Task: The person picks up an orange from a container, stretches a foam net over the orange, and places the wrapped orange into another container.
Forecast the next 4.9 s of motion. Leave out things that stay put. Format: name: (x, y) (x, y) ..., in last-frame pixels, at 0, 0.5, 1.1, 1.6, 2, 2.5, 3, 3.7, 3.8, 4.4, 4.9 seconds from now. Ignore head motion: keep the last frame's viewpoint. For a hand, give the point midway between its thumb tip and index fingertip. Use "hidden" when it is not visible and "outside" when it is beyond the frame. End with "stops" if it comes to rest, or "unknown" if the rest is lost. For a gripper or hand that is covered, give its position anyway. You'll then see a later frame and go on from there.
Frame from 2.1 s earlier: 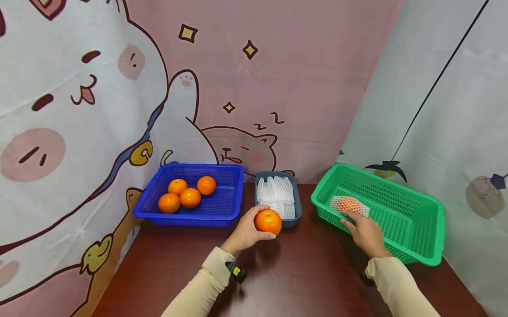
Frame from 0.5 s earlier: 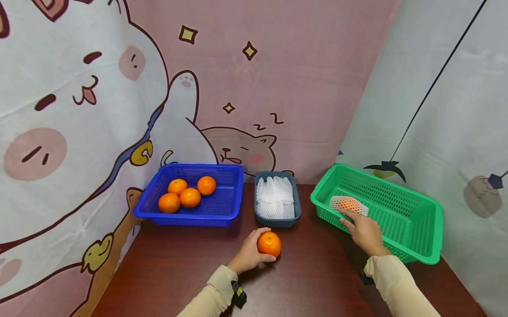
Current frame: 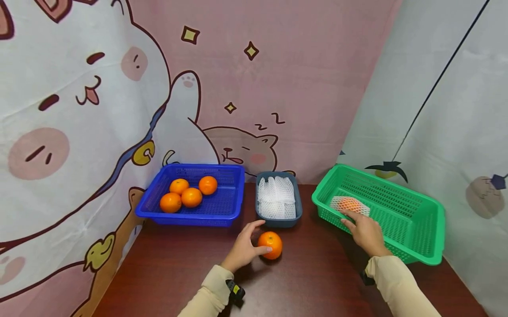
white foam net: (286, 188) (286, 188) (286, 188) (286, 188) (286, 188) (286, 188) (286, 188) (275, 184) (275, 185) (280, 187) (287, 183)
left hand: (274, 235) (240, 211) (237, 218) stops
right hand: (347, 217) (347, 216) (347, 216) (339, 200) (311, 177) (289, 178) (281, 180) (283, 190) (284, 191) (291, 182) (301, 180)

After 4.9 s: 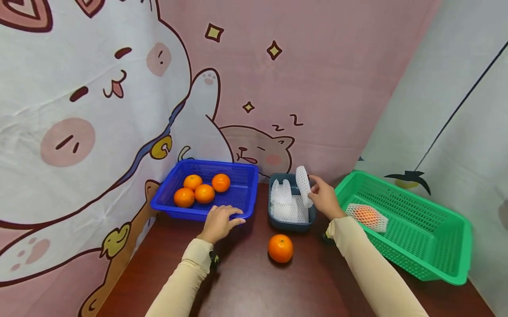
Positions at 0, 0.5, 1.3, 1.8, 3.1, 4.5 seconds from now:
white foam net: (304, 187) (295, 206) (293, 218) (294, 222) (296, 227) (300, 226)
left hand: (249, 218) (256, 210) (285, 212) (291, 219) (298, 224) (293, 248)
right hand: (317, 184) (310, 210) (306, 226) (293, 208) (304, 222) (309, 222)

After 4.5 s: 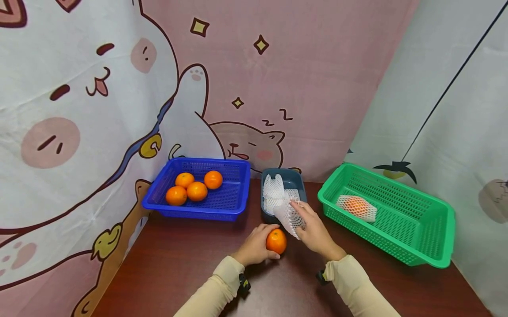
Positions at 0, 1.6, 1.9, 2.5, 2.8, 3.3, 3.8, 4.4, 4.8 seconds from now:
orange: (275, 241) (295, 218) (288, 217) (275, 213) (273, 211) (270, 208) (274, 208) (268, 203) (272, 208)
white foam net: (289, 218) (280, 213) (275, 207) (286, 203) (290, 207) (285, 197) (275, 197) (273, 195) (273, 202)
left hand: (285, 241) (302, 216) (296, 215) (284, 211) (278, 207) (279, 208) (276, 205) (271, 200) (278, 206)
right hand: (300, 215) (296, 221) (293, 212) (290, 207) (293, 206) (289, 208) (294, 204) (287, 215) (287, 209)

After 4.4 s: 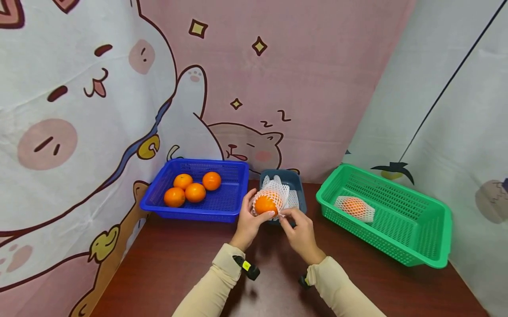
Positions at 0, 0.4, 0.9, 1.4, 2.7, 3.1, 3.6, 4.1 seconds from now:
orange: (267, 204) (270, 209) (271, 208) (268, 206) (287, 218) (283, 220) (285, 227) (293, 224)
white foam net: (271, 196) (271, 203) (272, 201) (272, 204) (286, 218) (282, 219) (284, 226) (292, 225)
left hand: (270, 201) (276, 207) (274, 204) (272, 205) (280, 212) (284, 214) (281, 214) (250, 209)
right hand: (285, 216) (286, 210) (289, 210) (282, 221) (290, 213) (284, 218) (285, 223) (295, 223)

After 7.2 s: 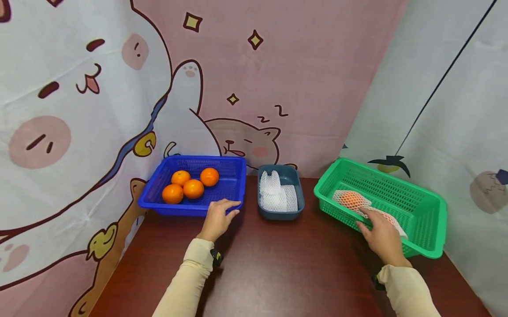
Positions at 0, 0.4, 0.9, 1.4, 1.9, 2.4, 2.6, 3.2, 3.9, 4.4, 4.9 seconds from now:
orange: (210, 177) (210, 177) (210, 177) (211, 177) (211, 178) (213, 177) (215, 179) (223, 166) (257, 177) (275, 225) (273, 236)
left hand: (246, 207) (245, 205) (231, 174) (218, 167) (219, 169) (221, 177) (223, 180) (232, 167) (267, 180) (285, 225) (283, 236)

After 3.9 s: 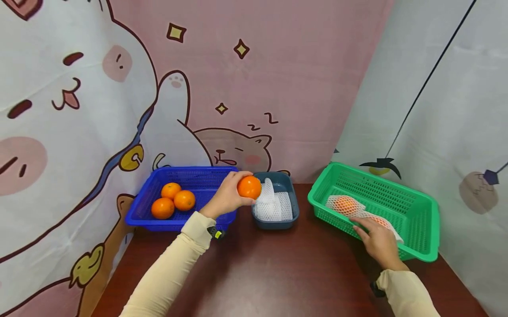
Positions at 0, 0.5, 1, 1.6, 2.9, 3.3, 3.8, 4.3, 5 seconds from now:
orange: (249, 188) (269, 236) (268, 247) stops
left hand: (260, 189) (280, 235) (278, 246) (278, 243) (229, 222) stops
right hand: (359, 225) (359, 225) (358, 225) (359, 225) (358, 225) (358, 224) (339, 206) (295, 187) (273, 199)

